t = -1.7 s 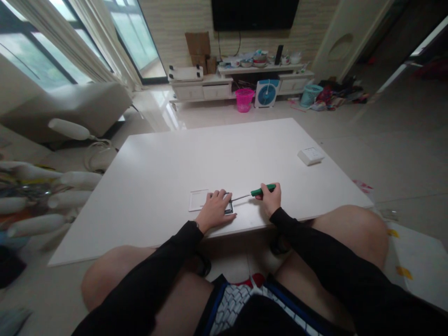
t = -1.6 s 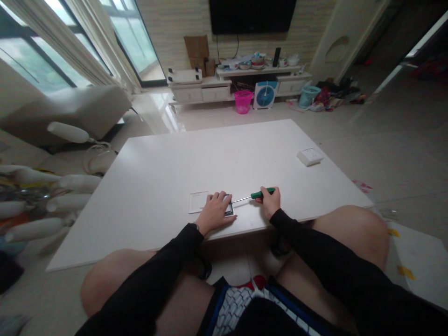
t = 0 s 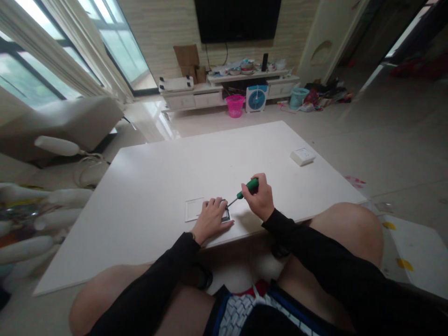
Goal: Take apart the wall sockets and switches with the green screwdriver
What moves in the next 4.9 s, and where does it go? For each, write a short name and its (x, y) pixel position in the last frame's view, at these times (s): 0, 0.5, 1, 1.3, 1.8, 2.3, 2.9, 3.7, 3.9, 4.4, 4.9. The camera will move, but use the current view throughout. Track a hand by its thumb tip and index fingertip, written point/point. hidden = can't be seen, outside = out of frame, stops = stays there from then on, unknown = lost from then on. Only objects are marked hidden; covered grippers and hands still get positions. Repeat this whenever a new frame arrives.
green-handled screwdriver: (242, 194) (250, 196) (248, 194) (243, 193) (249, 198) (250, 199) (257, 187) (256, 188) (255, 188) (258, 187) (261, 187)
left hand: (233, 222)/(227, 207) (233, 222)/(226, 208) (233, 222)/(227, 208) (234, 222)/(227, 208) (233, 222)/(226, 209) (236, 222)/(228, 208) (203, 201)/(198, 192) (195, 221)/(201, 200) (194, 220)/(198, 205) (190, 220)/(197, 199) (189, 217)/(193, 197)
right hand: (243, 185)/(252, 182) (254, 184)/(264, 187) (250, 181)/(260, 183) (243, 182)/(252, 181) (255, 185)/(264, 190) (255, 187)/(263, 191) (266, 174)/(273, 180) (264, 174)/(272, 179) (264, 174)/(272, 179) (267, 174)/(275, 178) (271, 175)/(278, 177)

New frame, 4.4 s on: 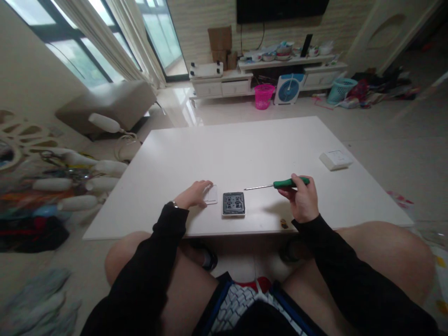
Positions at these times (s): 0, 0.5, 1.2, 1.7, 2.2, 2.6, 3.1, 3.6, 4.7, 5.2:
green-handled screwdriver: (277, 185) (282, 186) (280, 188) (280, 190) (280, 189) (280, 190) (279, 190) (282, 190) (279, 186) (256, 176)
thin white switch frame: (208, 195) (204, 192) (188, 183) (183, 186) (183, 186) (183, 186) (183, 186) (185, 184) (167, 179) (157, 177)
white switch rocker cover: (212, 194) (212, 194) (212, 194) (212, 194) (212, 194) (212, 194) (199, 195) (187, 183) (168, 177) (160, 174)
white switch rocker cover: hidden hidden (203, 194) (204, 195) (189, 180) (174, 179) (155, 178) stops
left hand: (204, 205)/(213, 187) (203, 202)/(210, 184) (193, 190)/(188, 177) (214, 198)/(214, 188) (193, 183)/(185, 171) (197, 195)/(196, 185) (204, 201)/(207, 188) (192, 190)/(186, 175) unknown
right hand: (291, 173)/(298, 178) (296, 175)/(303, 178) (293, 177)/(301, 178) (293, 178)/(300, 179) (292, 179)/(300, 178) (292, 180)/(300, 179) (290, 180)/(298, 179) (295, 178)/(301, 178) (290, 175)/(301, 173) (259, 171)/(267, 160)

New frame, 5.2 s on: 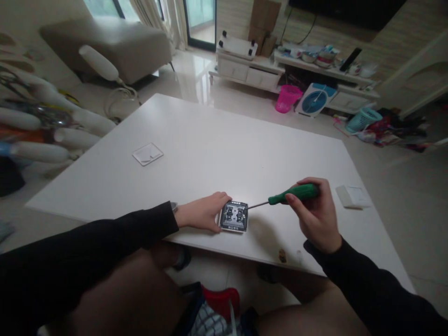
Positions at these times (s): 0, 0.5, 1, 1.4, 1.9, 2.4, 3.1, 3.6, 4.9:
green-handled screwdriver: (278, 199) (281, 201) (278, 203) (275, 204) (263, 199) (262, 204) (265, 203) (263, 204) (262, 207)
left hand: (221, 231)/(234, 206) (229, 226)/(237, 201) (230, 227)/(237, 201) (229, 227)/(237, 201) (228, 227)/(236, 204) (228, 227)/(235, 204) (228, 227)/(235, 203) (244, 220)/(250, 199) (232, 226)/(238, 207)
right hand: (286, 196)/(298, 184) (285, 200)/(296, 188) (281, 201)/(293, 188) (276, 202)/(288, 196) (264, 196)/(272, 192) (264, 198)/(270, 197) (271, 200)/(266, 197) (261, 195)/(261, 191) (266, 205)/(256, 196)

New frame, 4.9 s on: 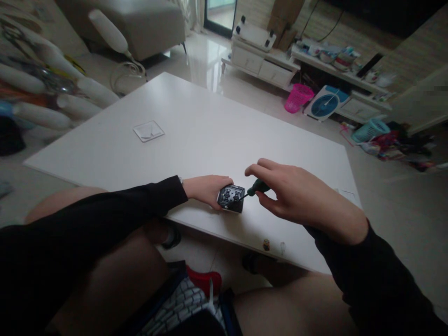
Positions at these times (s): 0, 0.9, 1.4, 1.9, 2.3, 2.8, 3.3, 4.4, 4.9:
right hand: (256, 189)/(248, 181) (252, 184)/(253, 182) (250, 184)/(253, 185) (252, 180)/(251, 185) (257, 188)/(239, 177) (254, 183)/(242, 177) (256, 190)/(239, 180) (262, 185)/(250, 178) (261, 189)/(249, 185)

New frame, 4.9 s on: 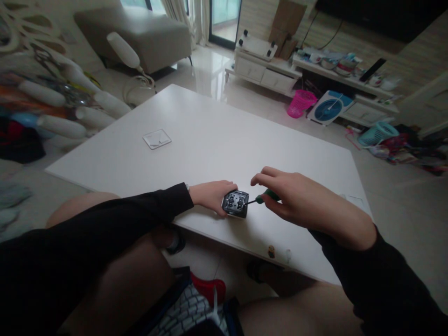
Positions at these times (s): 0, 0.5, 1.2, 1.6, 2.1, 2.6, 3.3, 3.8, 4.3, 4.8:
green-handled screwdriver: (260, 199) (261, 196) (259, 197) (258, 195) (256, 194) (261, 194) (257, 193) (259, 194) (258, 195) (252, 188)
right hand: (266, 195)/(254, 191) (266, 192)/(254, 188) (263, 196)/(254, 190) (258, 196)/(254, 190) (255, 187)/(257, 188) (263, 183)/(260, 183) (257, 188)/(256, 186) (256, 183)/(258, 181) (257, 184)/(259, 184) (257, 193)/(251, 182)

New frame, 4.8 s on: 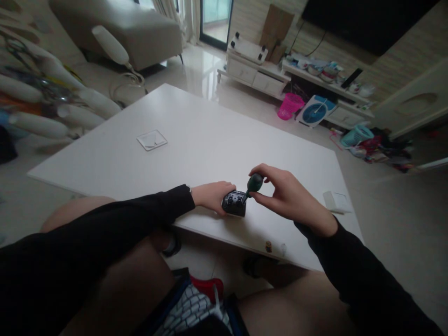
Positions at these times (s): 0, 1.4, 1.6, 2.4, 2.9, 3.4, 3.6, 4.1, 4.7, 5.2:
green-handled screwdriver: (251, 189) (257, 223) (256, 222) (253, 221) (252, 223) (252, 221) (253, 222) (253, 220) (254, 223) (268, 213)
square switch base with black interior: (234, 203) (240, 216) (241, 216) (239, 215) (239, 216) (239, 217) (239, 216) (240, 216) (240, 216) (238, 212)
left hand: (227, 215)/(235, 199) (233, 226)/(248, 206) (233, 226)/(250, 204) (233, 227)/(248, 203) (232, 229)/(247, 204) (233, 230)/(246, 204) (233, 230)/(246, 204) (233, 230)/(247, 204) (233, 229)/(245, 203) (231, 224)/(240, 201)
right hand: (256, 192)/(250, 183) (253, 223)/(252, 219) (253, 223)/(252, 218) (252, 221)/(251, 217) (252, 223)/(248, 219) (250, 223)/(247, 218) (250, 222)/(248, 217) (251, 221)/(250, 217) (252, 224)/(248, 219) (265, 214)/(264, 214)

